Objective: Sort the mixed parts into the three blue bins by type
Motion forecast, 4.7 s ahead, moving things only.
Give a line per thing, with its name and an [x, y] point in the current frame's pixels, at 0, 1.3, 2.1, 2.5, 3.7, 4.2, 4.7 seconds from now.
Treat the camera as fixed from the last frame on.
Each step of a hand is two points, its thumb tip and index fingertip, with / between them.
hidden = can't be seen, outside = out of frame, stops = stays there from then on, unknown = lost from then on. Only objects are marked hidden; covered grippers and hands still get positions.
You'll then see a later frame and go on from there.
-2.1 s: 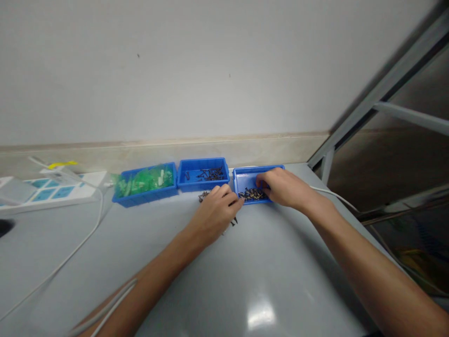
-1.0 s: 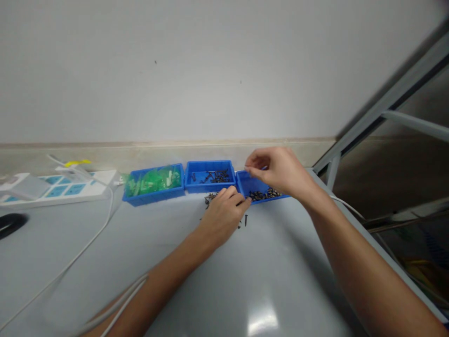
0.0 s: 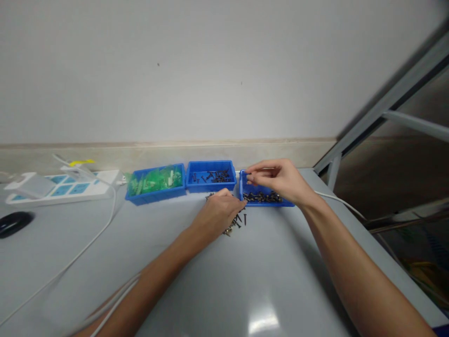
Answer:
right hand: [247, 181]/[243, 175] [275, 186]/[268, 183] [254, 198]/[249, 197] [260, 190]/[259, 183] [256, 195]/[250, 192] [252, 194]/[248, 188] [230, 165]/[231, 158]

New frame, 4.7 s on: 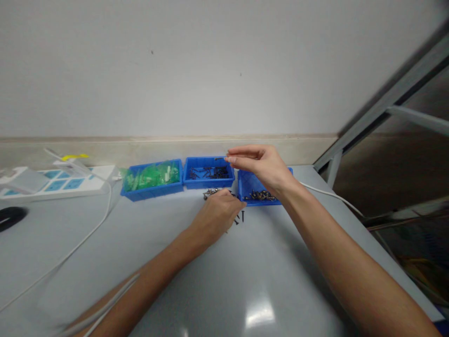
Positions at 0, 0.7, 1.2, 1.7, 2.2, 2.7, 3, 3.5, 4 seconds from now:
blue bin with brass screws: [264, 187] [267, 187] [261, 180] [261, 175] stops
left hand: [243, 206]/[244, 212] [242, 207]/[242, 212] [231, 195]/[235, 192] [198, 188]/[198, 192] [201, 186]/[202, 184] [202, 205]/[209, 200] [205, 205]/[213, 196] [201, 205]/[210, 201] [207, 207]/[201, 184]
right hand: [228, 160]/[229, 153] [284, 172]/[282, 171] [264, 192]/[258, 191] [260, 188]/[253, 185] [255, 196]/[248, 181] [239, 188]/[239, 182] [233, 184]/[227, 180] [234, 185]/[230, 175] [215, 202]/[213, 194]

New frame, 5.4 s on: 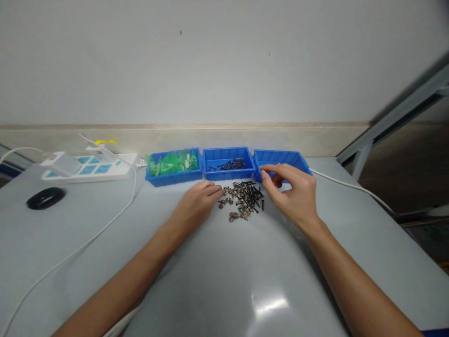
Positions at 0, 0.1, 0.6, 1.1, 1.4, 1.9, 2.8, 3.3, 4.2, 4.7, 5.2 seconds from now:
left hand: [216, 195]/[224, 194] [216, 194]/[220, 196] [220, 189]/[227, 188] [230, 187]/[222, 178] [235, 190]/[228, 186] [219, 201]/[225, 203] [220, 199]/[225, 201] [223, 193]/[224, 190] [234, 187]/[236, 190] [232, 191]/[244, 186] unknown
right hand: [265, 173]/[259, 171] [261, 177]/[254, 173] [246, 183]/[242, 180] [236, 191]/[235, 182] [234, 194]/[232, 189] [271, 165]/[273, 156] [260, 170]/[259, 165] [251, 176]/[249, 173] [260, 169]/[263, 166] [278, 162]/[276, 160] [261, 197]/[250, 193]

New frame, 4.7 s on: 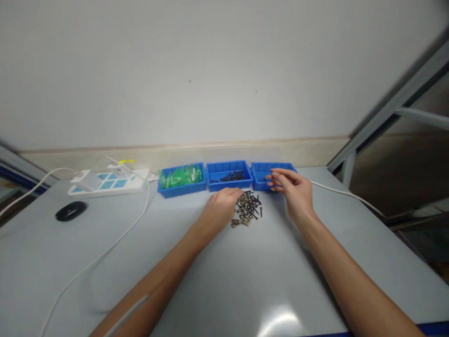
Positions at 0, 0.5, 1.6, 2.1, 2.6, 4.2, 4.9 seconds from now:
right hand: [272, 174]/[271, 171] [260, 205]/[250, 202] [245, 197]/[243, 196] [238, 207]/[235, 200] [265, 175]/[270, 169] [261, 179]/[263, 171] [239, 201]/[238, 197]

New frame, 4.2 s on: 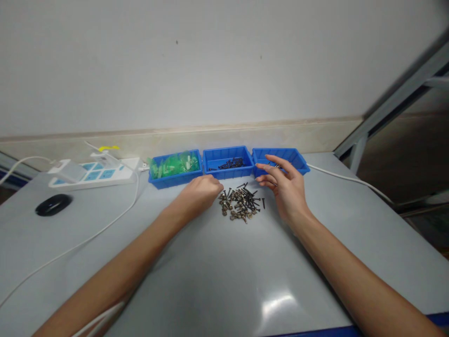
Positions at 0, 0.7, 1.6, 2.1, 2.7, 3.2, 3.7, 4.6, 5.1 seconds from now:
left hand: [215, 190]/[216, 197] [235, 188]/[230, 182] [220, 191]/[228, 197] [230, 191]/[233, 190] [234, 177]/[228, 174] [235, 180]/[234, 179] [241, 190]/[242, 186] [234, 177]/[234, 171] [240, 186]/[240, 182]
right hand: [263, 165]/[266, 156] [239, 190]/[238, 186] [249, 191]/[245, 189] [245, 183]/[246, 175] [248, 180]/[249, 173] [256, 189]/[247, 188] [246, 195]/[251, 182] [252, 194]/[249, 190] [247, 187]/[249, 179]

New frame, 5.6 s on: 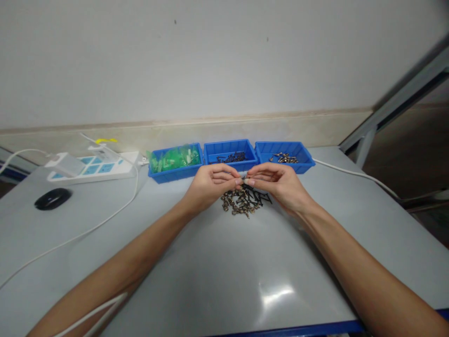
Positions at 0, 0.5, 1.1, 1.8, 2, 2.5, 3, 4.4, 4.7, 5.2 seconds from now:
left hand: [246, 182]/[239, 177] [234, 164]/[229, 155] [239, 178]/[242, 177] [246, 185]/[244, 180] [248, 187]/[246, 182] [231, 160]/[226, 153] [237, 174]/[240, 172] [238, 176]/[241, 175] [242, 185]/[247, 185] [239, 186]/[244, 181]
right hand: [246, 185]/[249, 175] [273, 194]/[270, 188] [260, 189]/[252, 185] [251, 189]/[253, 181] [251, 190]/[252, 182] [257, 191]/[253, 185] [257, 193]/[253, 186] [260, 194]/[254, 191] [260, 195]/[254, 191] [253, 183]/[250, 176]

